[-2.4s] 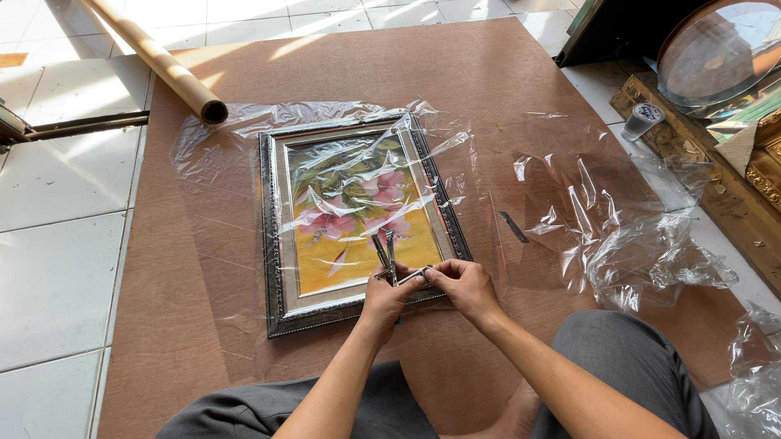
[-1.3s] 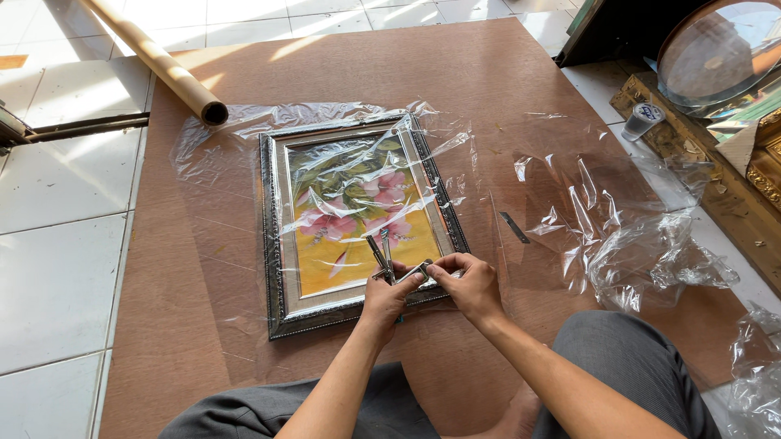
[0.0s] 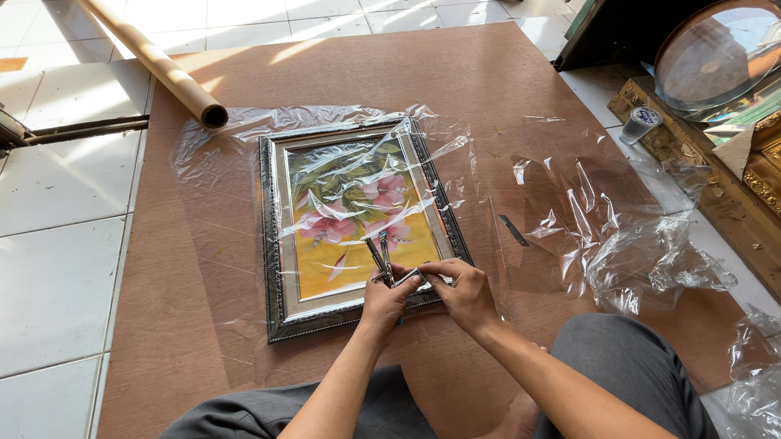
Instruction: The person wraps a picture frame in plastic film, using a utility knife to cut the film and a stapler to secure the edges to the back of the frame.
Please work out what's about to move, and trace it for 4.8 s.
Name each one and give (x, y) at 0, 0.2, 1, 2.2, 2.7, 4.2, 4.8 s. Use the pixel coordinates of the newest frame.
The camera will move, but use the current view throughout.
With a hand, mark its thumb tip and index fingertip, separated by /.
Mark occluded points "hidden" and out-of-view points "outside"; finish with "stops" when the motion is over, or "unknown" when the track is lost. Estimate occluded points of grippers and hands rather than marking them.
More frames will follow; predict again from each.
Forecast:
metal stapler with teal tip: (387, 271) (388, 271) (389, 270) (390, 277) (399, 276) (415, 287) (423, 293)
small green staple box: hidden hidden hidden (471, 260) (546, 256) stops
left hand: (419, 275)/(401, 269) (422, 278)/(404, 270) (425, 276)/(405, 270) (404, 265)/(400, 266) (407, 261)/(403, 262) (434, 269)/(414, 314) (428, 292)/(419, 309)
right hand: (428, 275)/(418, 269) (426, 280)/(423, 262) (428, 270)/(428, 270) (478, 248)/(477, 247) (460, 279)/(439, 263) (435, 278)/(424, 266) (443, 273)/(427, 267)

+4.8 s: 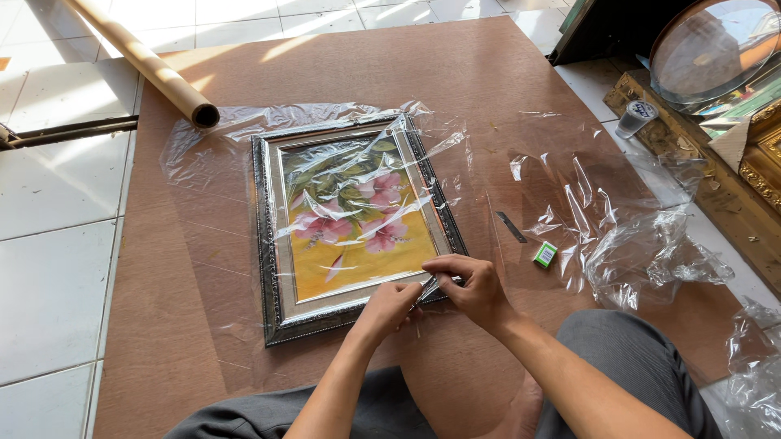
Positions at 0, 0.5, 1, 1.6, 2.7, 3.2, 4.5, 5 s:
left hand: (425, 293)/(417, 310) (416, 295)/(417, 304) (419, 292)/(419, 301) (422, 293)/(421, 303) (419, 292)/(413, 278) (418, 299)/(412, 291) (424, 292)/(408, 302) (413, 289)/(405, 299)
right hand: (439, 274)/(424, 268) (435, 285)/(420, 282) (431, 293)/(417, 288) (429, 297)/(409, 288) (461, 277)/(439, 276) (452, 281)/(429, 278) (438, 287)/(425, 289) (441, 289)/(414, 284)

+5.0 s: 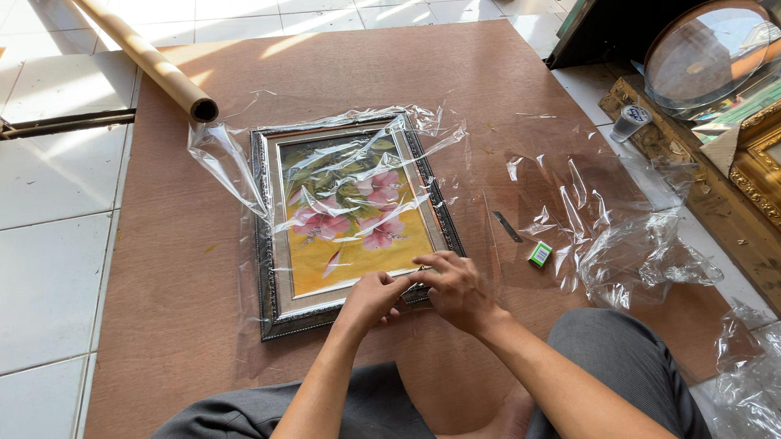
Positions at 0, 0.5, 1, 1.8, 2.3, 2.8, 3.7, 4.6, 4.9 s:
metal stapler with teal tip: (406, 294) (413, 285) (411, 290) (409, 296) (406, 299) (405, 293) (402, 283) (463, 258) (446, 255)
left hand: (410, 285)/(401, 295) (410, 289)/(403, 298) (419, 290)/(405, 298) (421, 291)/(410, 297) (426, 298)/(417, 298) (418, 293)/(413, 295) (404, 290)/(407, 275) (295, 263)/(268, 246) (288, 271)/(249, 260)
right hand: (437, 286)/(410, 281) (448, 270)/(429, 269) (421, 280)/(420, 264) (423, 269)/(425, 264) (428, 283)/(424, 273) (429, 273)/(418, 263) (415, 282)/(405, 261) (459, 259)/(457, 240) (439, 256)/(438, 234)

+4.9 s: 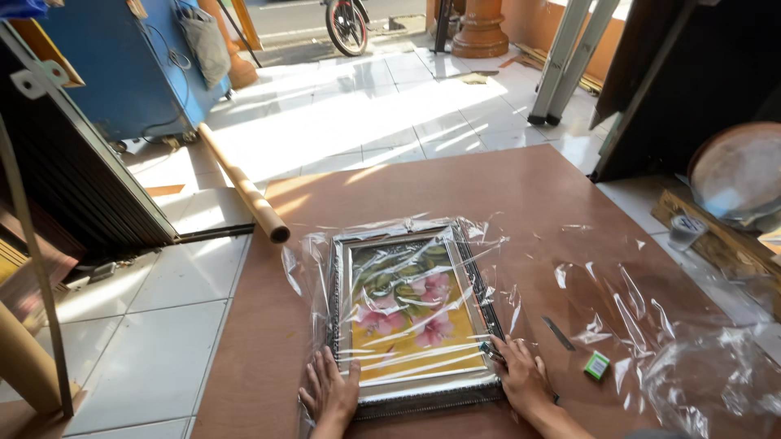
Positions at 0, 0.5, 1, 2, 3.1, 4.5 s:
framed flower painting: (409, 307) (407, 315) (411, 309) (390, 290) (383, 280) (387, 278)
clear plastic film sheet: (405, 307) (403, 315) (405, 309) (389, 284) (382, 266) (384, 264)
metal stapler with teal tip: (498, 357) (508, 357) (481, 396) (474, 239) (436, 198) (448, 191)
left hand: (354, 360)/(323, 347) (274, 391)/(254, 364) (402, 419)/(417, 390) (374, 276)/(366, 274) (323, 216)/(312, 214) (375, 176)/(356, 187)
right hand: (490, 357)/(490, 336) (500, 353)/(498, 332) (459, 405)/(452, 382) (481, 244)/(465, 228) (424, 185)/(423, 178) (396, 189)/(413, 195)

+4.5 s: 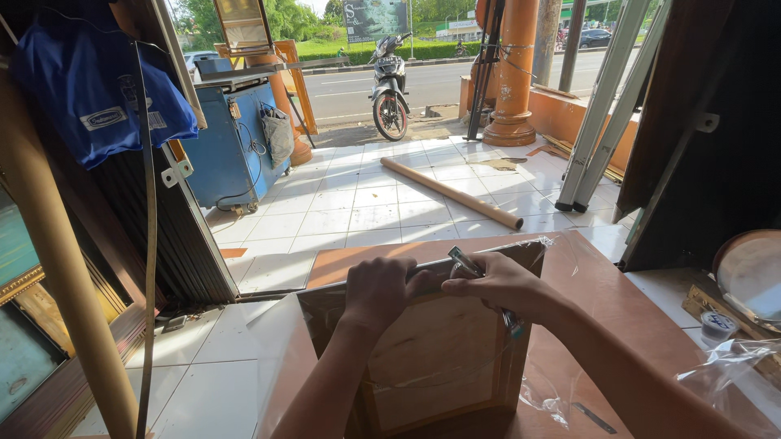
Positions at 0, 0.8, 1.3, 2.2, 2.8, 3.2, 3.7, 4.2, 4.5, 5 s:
framed flower painting: (430, 354) (429, 358) (430, 357) (430, 355) (430, 355) (429, 353) (430, 349) (420, 318) (439, 274) (437, 285)
clear plastic film sheet: (427, 341) (425, 345) (427, 345) (426, 344) (426, 344) (426, 342) (427, 339) (421, 315) (460, 274) (449, 297)
metal stapler with teal tip: (483, 288) (453, 283) (449, 290) (446, 289) (443, 288) (443, 284) (500, 298) (515, 313) (532, 320) (514, 316)
left hand: (427, 272)/(410, 277) (429, 277)/(408, 281) (436, 291)/(415, 286) (407, 288)/(410, 270) (419, 296)/(419, 267) (417, 290)/(412, 273) (438, 305)/(418, 264) (448, 251)/(446, 238) (408, 275)/(409, 263) (465, 380)/(443, 344)
right hand: (443, 284)/(456, 289) (454, 294)/(457, 279) (450, 289)/(459, 277) (440, 289)/(438, 278) (433, 290)/(432, 277) (431, 284)/(437, 274) (523, 270)/(507, 273) (545, 273)/(527, 290) (582, 275)/(556, 299) (490, 295)/(487, 296)

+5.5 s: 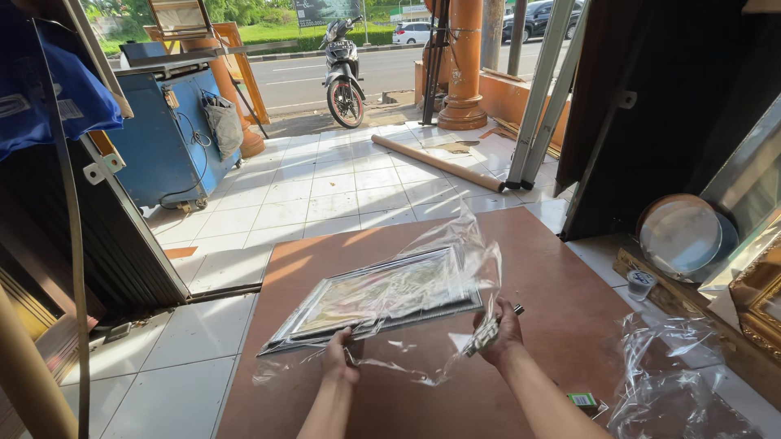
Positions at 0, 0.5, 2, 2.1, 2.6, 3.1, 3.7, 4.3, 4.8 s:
framed flower painting: (381, 296) (396, 340) (396, 334) (398, 334) (393, 356) stops
clear plastic film sheet: (397, 305) (420, 335) (404, 346) (404, 346) (400, 365) (397, 371) stops
metal stapler with teal tip: (491, 330) (505, 360) (490, 396) (491, 399) (529, 408) (537, 399) outside outside outside
left hand: (350, 328)/(348, 327) (346, 363)/(350, 364) (363, 425)/(341, 401) (362, 427)/(335, 404) (302, 426)/(280, 423) outside outside/(399, 430) outside/(376, 419) outside
right hand: (495, 293)/(493, 305) (473, 346)/(476, 350) (495, 406)/(494, 404) (497, 407)/(493, 403) (505, 411)/(529, 406) (524, 405)/(529, 393) outside/(442, 420) outside outside/(450, 433)

